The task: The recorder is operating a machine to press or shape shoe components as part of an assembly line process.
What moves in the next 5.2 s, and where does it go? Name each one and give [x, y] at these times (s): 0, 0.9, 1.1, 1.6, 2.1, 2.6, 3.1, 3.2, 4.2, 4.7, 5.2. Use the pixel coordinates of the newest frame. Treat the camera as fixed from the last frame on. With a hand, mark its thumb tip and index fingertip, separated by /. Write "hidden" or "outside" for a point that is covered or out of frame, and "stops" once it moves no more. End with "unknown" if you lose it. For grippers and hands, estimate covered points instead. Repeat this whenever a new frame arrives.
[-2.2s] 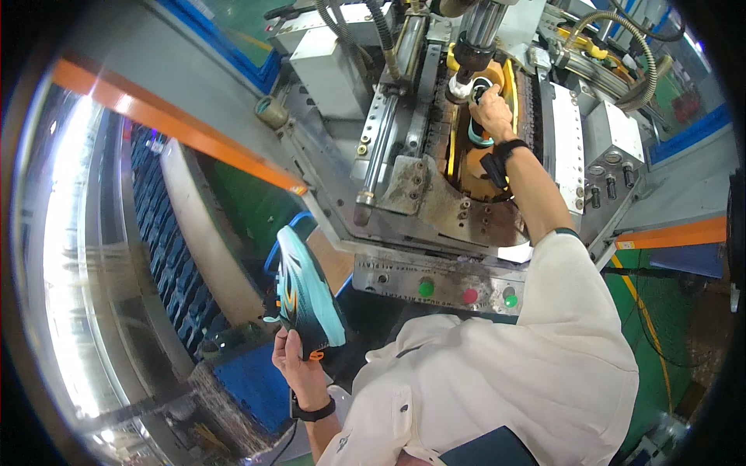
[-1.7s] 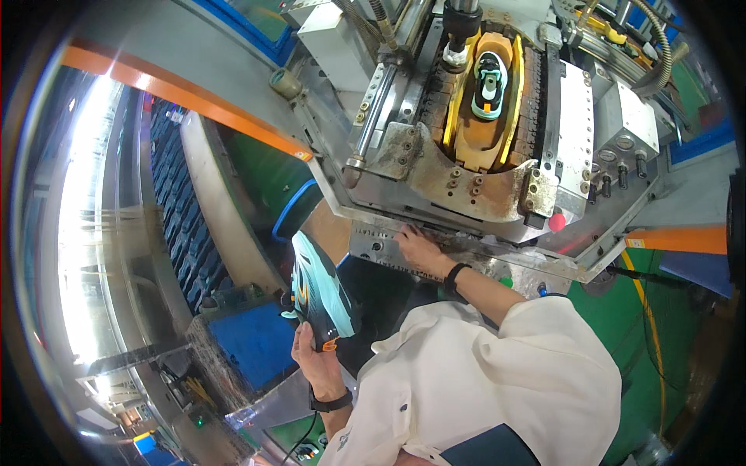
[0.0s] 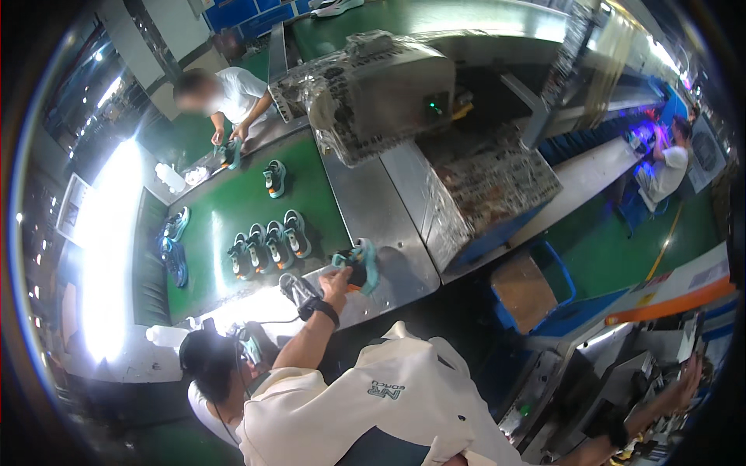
black and turquoise sneaker: [357, 267] [319, 229] [323, 225] [328, 223] [305, 232] stops
black and turquoise sneaker: hidden hidden hidden outside outside [592, 320] outside outside [590, 454] [603, 455] [603, 455]
black and turquoise sneaker: hidden hidden hidden hidden hidden [594, 451] [594, 451] [594, 451] [596, 415] [578, 338] [570, 358]
left hand: [351, 267]/[349, 270] [338, 238]/[318, 232] [339, 239]/[319, 234] [338, 242]/[320, 236] [366, 226]/[360, 216] [577, 314]/[587, 301] [588, 456]/[587, 447] [594, 454]/[594, 444] [601, 399]/[599, 398] [576, 326]/[572, 325] [568, 348]/[564, 347]
right hand: [697, 340]/[702, 328] outside unknown

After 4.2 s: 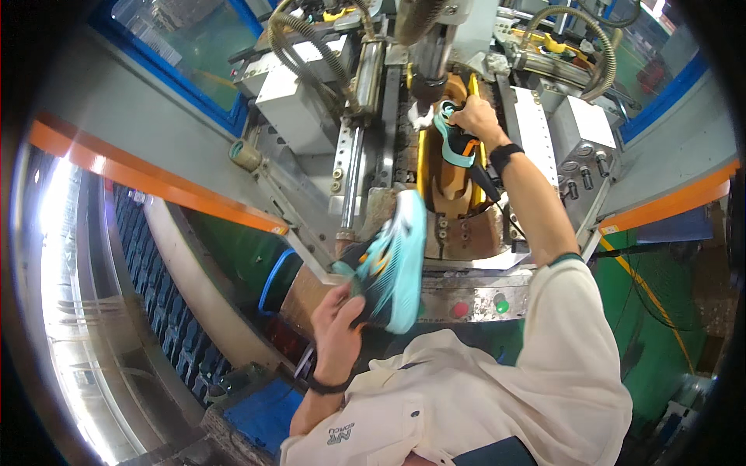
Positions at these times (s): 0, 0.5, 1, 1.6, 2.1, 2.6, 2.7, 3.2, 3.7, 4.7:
black and turquoise sneaker: [385, 268] [306, 355] [329, 363] [342, 363] [353, 418] outside outside outside hidden hidden
left hand: [357, 299]/[359, 283] [296, 386]/[299, 378] [320, 394]/[322, 390] [334, 393]/[336, 388] [361, 437]/[360, 433] outside outside outside outside [269, 459]/[259, 465]
right hand: [457, 117]/[473, 110] [417, 222]/[416, 211] [393, 295]/[389, 286] outside [562, 69]/[549, 41] [353, 138]/[345, 124] [285, 212]/[280, 193] [197, 371]/[195, 356] [203, 394]/[213, 381] [217, 423]/[221, 415]

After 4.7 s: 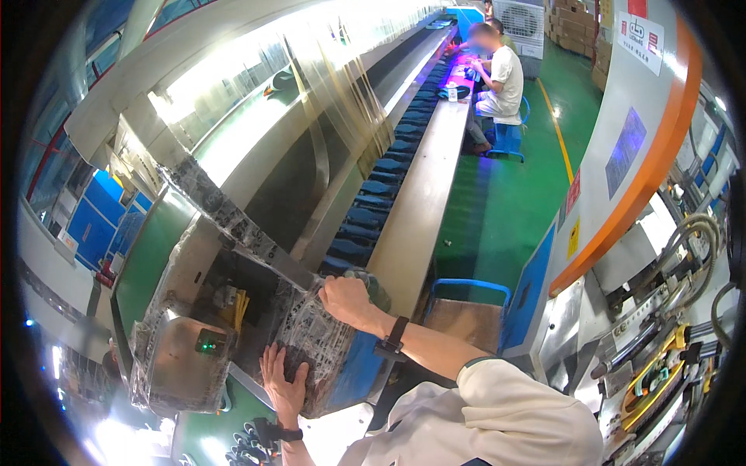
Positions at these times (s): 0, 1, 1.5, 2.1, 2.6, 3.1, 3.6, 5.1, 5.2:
black and turquoise sneaker: hidden [233, 143] [233, 143] [233, 143] [233, 143] [233, 143] [212, 153] [289, 340] [287, 336]
left hand: [303, 365]/[282, 352] [303, 359]/[288, 350] [302, 354]/[289, 346] [303, 354]/[289, 345] [297, 357]/[287, 348] [173, 211]/[167, 201] [197, 176]/[190, 167] [283, 358]/[264, 339] [281, 359]/[260, 339]
right hand: [320, 290]/[333, 291] [331, 285]/[341, 278] [333, 280]/[339, 266] [334, 279]/[338, 263] [337, 289]/[339, 273] [332, 298]/[334, 277] [328, 298]/[331, 282] [307, 344]/[290, 314] [306, 342]/[292, 311]

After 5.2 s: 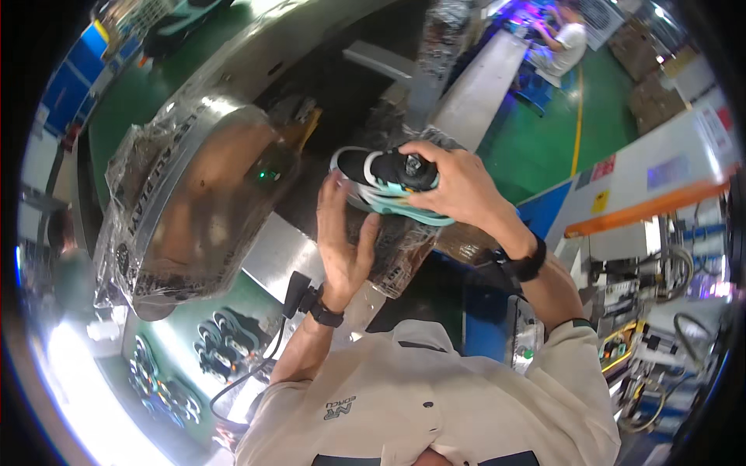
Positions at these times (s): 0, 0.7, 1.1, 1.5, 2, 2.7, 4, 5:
black and turquoise sneaker: [394, 184] [604, 348] [604, 427] [600, 424] [608, 346] [615, 346] hidden hidden
black and turquoise sneaker: hidden [611, 340] [611, 340] [610, 337] [590, 324] [496, 335] [237, 308] hidden
black and turquoise sneaker: hidden hidden hidden hidden hidden hidden [199, 4] [401, 252]
left hand: [370, 215]/[345, 182] [600, 346]/[604, 326] [616, 346]/[615, 330] [608, 340]/[605, 336] [580, 321]/[577, 314] [476, 349]/[471, 341] [255, 318]/[251, 325] [334, 231]/[408, 224]
right hand: [418, 197]/[413, 153] [595, 364]/[614, 346] [600, 433]/[605, 435] [598, 431]/[602, 434] [612, 341]/[613, 347] [526, 330]/[528, 325] outside [477, 168]/[506, 112]

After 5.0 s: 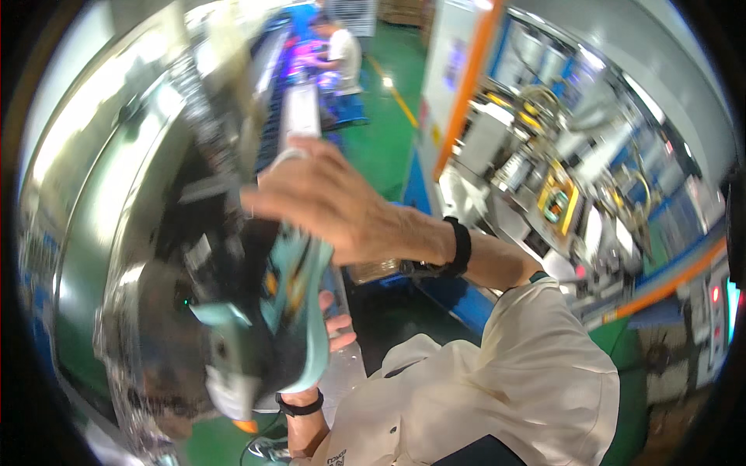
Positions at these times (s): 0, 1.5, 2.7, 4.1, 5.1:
black and turquoise sneaker: [274, 309] [378, 266] [260, 263] [622, 285] [564, 213]
black and turquoise sneaker: hidden hidden hidden [572, 221] [476, 223]
left hand: [261, 332]/[305, 292] [382, 281]/[350, 265] [273, 298]/[271, 297] [576, 230]/[564, 226] [471, 232]/[465, 230]
right hand: [286, 228]/[249, 199] [421, 269]/[402, 224] [263, 259]/[257, 238] [620, 298]/[627, 296] [560, 210]/[570, 211]

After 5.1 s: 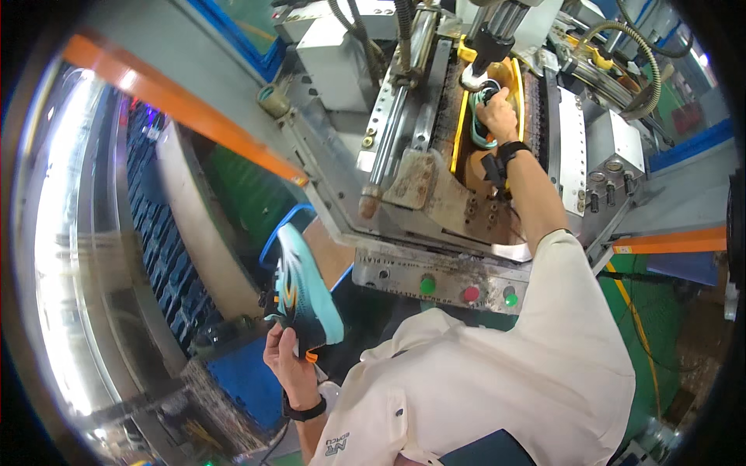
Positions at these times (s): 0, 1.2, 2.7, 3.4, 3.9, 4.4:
black and turquoise sneaker: hidden hidden hidden hidden [568, 173] [503, 105]
black and turquoise sneaker: [486, 114] [474, 126] hidden hidden hidden hidden
black and turquoise sneaker: [303, 294] [334, 434] hidden hidden hidden hidden
black and turquoise sneaker: hidden hidden [126, 443] [258, 376] [558, 258] [626, 282]
left hand: [291, 332]/[290, 320] [336, 442]/[339, 440] [307, 435]/[307, 435] [248, 388]/[264, 364] [514, 241]/[500, 210] [504, 125]/[490, 116]
right hand: [482, 104]/[500, 96] [410, 236]/[406, 226] unknown

